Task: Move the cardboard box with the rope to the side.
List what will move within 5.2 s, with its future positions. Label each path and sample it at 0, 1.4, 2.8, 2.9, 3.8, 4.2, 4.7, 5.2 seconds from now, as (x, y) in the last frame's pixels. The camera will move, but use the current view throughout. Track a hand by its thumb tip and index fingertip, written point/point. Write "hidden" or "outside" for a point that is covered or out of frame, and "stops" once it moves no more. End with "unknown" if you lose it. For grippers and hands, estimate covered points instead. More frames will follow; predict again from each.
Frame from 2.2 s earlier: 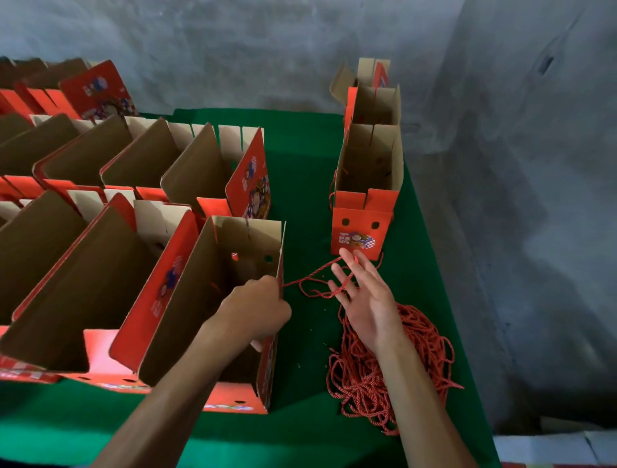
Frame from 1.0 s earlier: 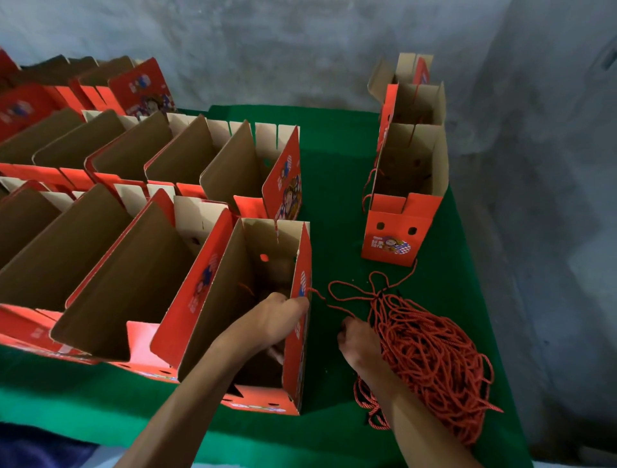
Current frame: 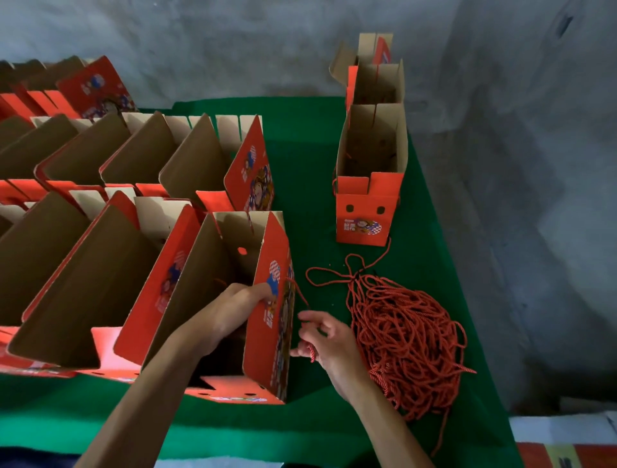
short red rope: (306, 307) (307, 313) (305, 307) (302, 309) (299, 329) (294, 333) (292, 331) (283, 338)
left hand: (276, 292)/(277, 305) (273, 288)/(273, 297) (288, 339)/(284, 346) (289, 341)/(283, 346) (286, 342)/(287, 337) (279, 336)/(280, 334) (275, 326)/(269, 314) (273, 320)/(264, 312)
right hand: (298, 332)/(297, 324) (301, 349)/(297, 361) (287, 338)/(289, 329) (288, 337)/(287, 332) (332, 338)/(340, 342) (317, 324)/(320, 326) (298, 301)/(296, 303) (268, 294)/(290, 323)

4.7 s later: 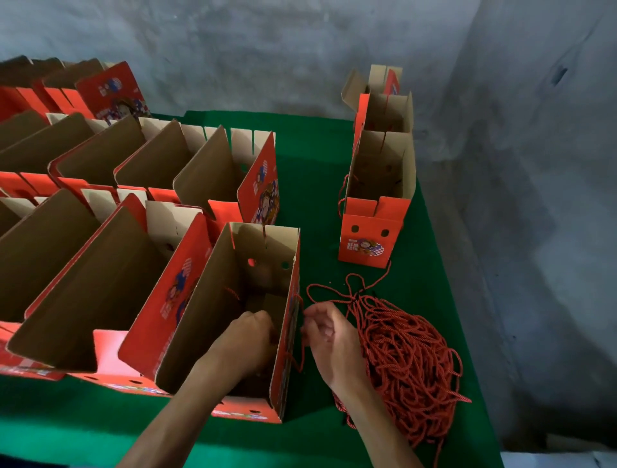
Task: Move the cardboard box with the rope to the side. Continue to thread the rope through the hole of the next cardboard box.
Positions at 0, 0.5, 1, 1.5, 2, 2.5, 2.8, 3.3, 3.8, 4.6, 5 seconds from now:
red cardboard fruit box: (241, 320) (239, 316) (267, 295) (266, 260) (270, 245) (285, 205) (295, 184) (310, 158) (316, 157) (321, 161) (321, 161)
red cardboard fruit box: (116, 294) (116, 294) (116, 294) (116, 294) (116, 294) (116, 294) (116, 294) (116, 294) (116, 294) (165, 311) (239, 335)
red cardboard fruit box: (228, 180) (228, 180) (228, 180) (228, 180) (228, 180) (228, 180) (228, 180) (228, 180) (228, 180) (238, 189) (270, 193)
short red rope: (302, 347) (293, 354) (305, 305) (314, 263) (320, 277) (322, 229) (322, 229) hidden hidden hidden hidden
left hand: (278, 340)/(272, 328) (276, 335)/(267, 325) (282, 309)/(286, 302) (282, 297)/(285, 296) (283, 279)/(289, 281) (296, 238)/(301, 238) (307, 206)/(310, 207) (321, 168)/(324, 171) (322, 170)/(336, 155) (220, 248)/(212, 243) (289, 280)/(284, 271)
right hand: (304, 317)/(301, 319) (277, 308)/(297, 339) (312, 286)/(331, 312) (331, 260)/(319, 273) (335, 322)/(322, 312) (346, 286)/(338, 275) (351, 263)/(335, 276) (341, 277)/(340, 275) (337, 294)/(338, 303) (280, 291)/(280, 285) (296, 296)/(293, 299)

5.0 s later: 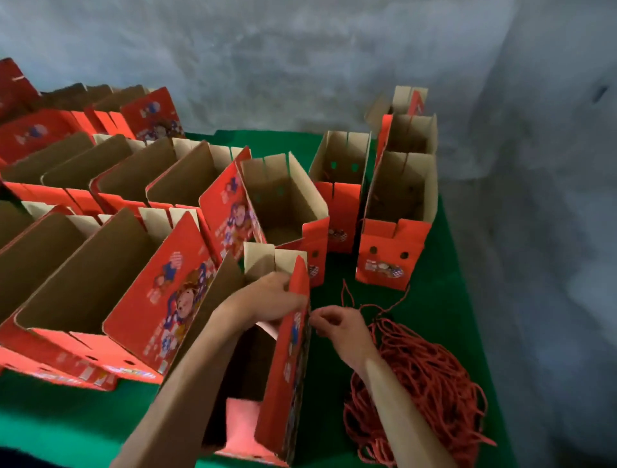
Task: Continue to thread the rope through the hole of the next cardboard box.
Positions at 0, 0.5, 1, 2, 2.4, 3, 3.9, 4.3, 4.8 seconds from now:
red cardboard fruit box: (253, 352) (273, 353) (267, 349) (265, 350) (251, 343) (252, 340) (243, 340) (241, 345) (250, 345)
short red rope: (314, 317) (335, 330) (334, 328) (353, 298) (340, 337) (332, 338) (326, 331) (317, 355) (317, 356)
left hand: (302, 302)/(298, 292) (330, 306)/(326, 314) (326, 330)/(327, 339) (321, 350)/(321, 348) (315, 331)/(304, 332) (309, 323)/(300, 324) (288, 322)/(286, 338) (279, 316)/(280, 334) (290, 317)/(288, 340)
right hand: (310, 317)/(307, 320) (334, 336)/(333, 335) (334, 334)/(332, 337) (365, 292)/(357, 289) (361, 359)/(356, 360) (343, 365)/(347, 381) (340, 361)/(328, 360) (324, 358)/(309, 368) (303, 379)/(305, 373)

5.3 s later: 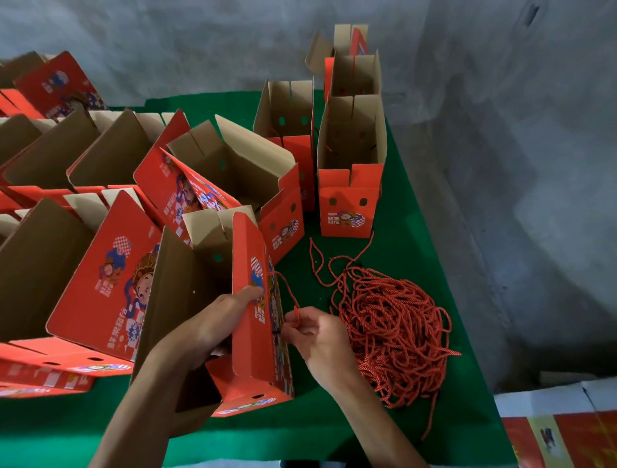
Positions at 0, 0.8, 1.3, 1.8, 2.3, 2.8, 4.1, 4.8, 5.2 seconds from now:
red cardboard fruit box: (220, 314) (217, 315) (222, 312) (218, 315) (271, 311) (272, 341) (237, 339) (234, 341) (240, 339)
short red rope: (290, 292) (284, 292) (282, 321) (259, 312) (236, 302) stops
left hand: (263, 285)/(265, 303) (274, 332)/(272, 336) (252, 320)/(248, 314) (157, 297)/(188, 283) (202, 279)/(211, 275) (257, 274)/(265, 257) (268, 275)/(273, 276) (271, 278)/(279, 289) (273, 272)/(286, 291)
right hand: (279, 326)/(282, 322) (278, 334)/(287, 319) (311, 309)/(311, 304) (322, 295)/(319, 289) unknown

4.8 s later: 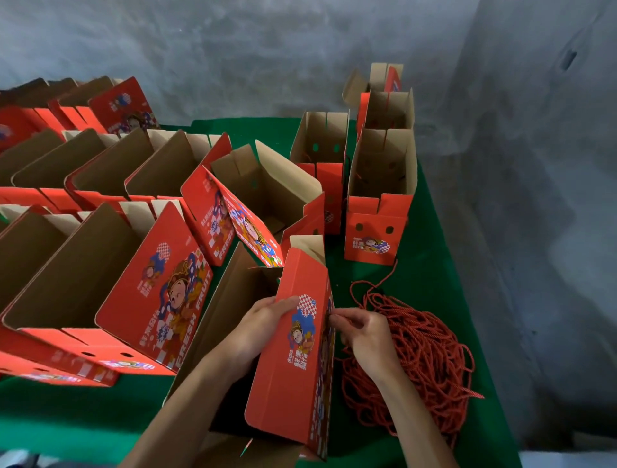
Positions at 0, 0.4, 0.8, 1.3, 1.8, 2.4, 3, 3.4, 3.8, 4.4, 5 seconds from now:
red cardboard fruit box: (258, 352) (264, 352) (273, 347) (270, 344) (263, 349) (262, 347) (262, 347) (262, 346) (263, 345) (267, 343) (251, 344)
left hand: (298, 295)/(304, 307) (301, 290)/(309, 310) (326, 311)/(343, 316) (329, 321)/(337, 325) (324, 322)/(332, 323) (322, 323)/(332, 327) (321, 327)/(331, 328) (320, 326)/(333, 329) (321, 324)/(340, 326) (323, 327)/(339, 333) (289, 317)/(295, 321)
right hand: (332, 315)/(328, 317) (340, 310)/(332, 316) (343, 312)/(334, 316) (339, 312)/(331, 315) (335, 316)/(327, 322) (334, 320)/(329, 325) (334, 318)/(329, 322) (334, 315)/(328, 320) (330, 314)/(330, 319) (332, 318)/(328, 322) (359, 325)/(350, 339)

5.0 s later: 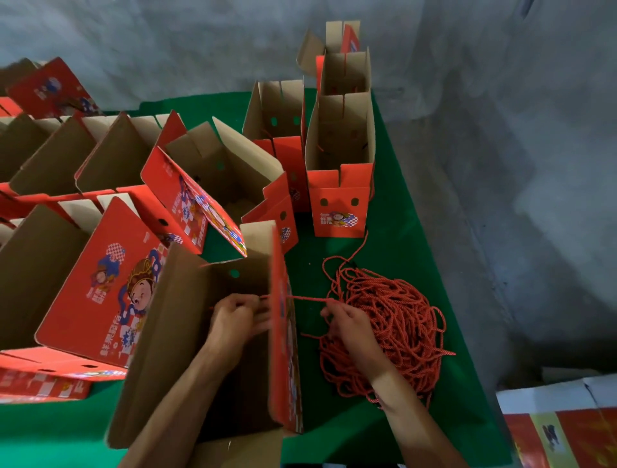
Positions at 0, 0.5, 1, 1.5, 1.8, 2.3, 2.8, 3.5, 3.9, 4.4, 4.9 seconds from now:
red cardboard fruit box: (217, 338) (222, 345) (176, 341) (179, 335) (187, 339) (198, 335) (208, 336) (209, 333) stops
short red rope: (308, 298) (305, 280) (316, 283) (305, 311) (303, 309) (285, 315) (283, 309) (289, 319) (289, 322) (288, 327) (291, 321)
left hand: (255, 304)/(262, 308) (308, 307)/(307, 282) (218, 296)/(233, 290) (210, 306)/(220, 284) (225, 307)/(227, 284) (231, 305)/(235, 293) (226, 299)/(244, 313) (248, 321)/(255, 328) (219, 294)/(266, 347) unknown
right hand: (331, 303)/(322, 317) (334, 266)/(323, 257) (366, 269)/(357, 300) (316, 324)/(323, 320) (312, 335)/(309, 327) (286, 336)/(288, 339) (275, 339)/(276, 344) (277, 354)/(279, 360) (277, 354)/(280, 354) (273, 353)/(275, 367) (257, 361)/(266, 353)

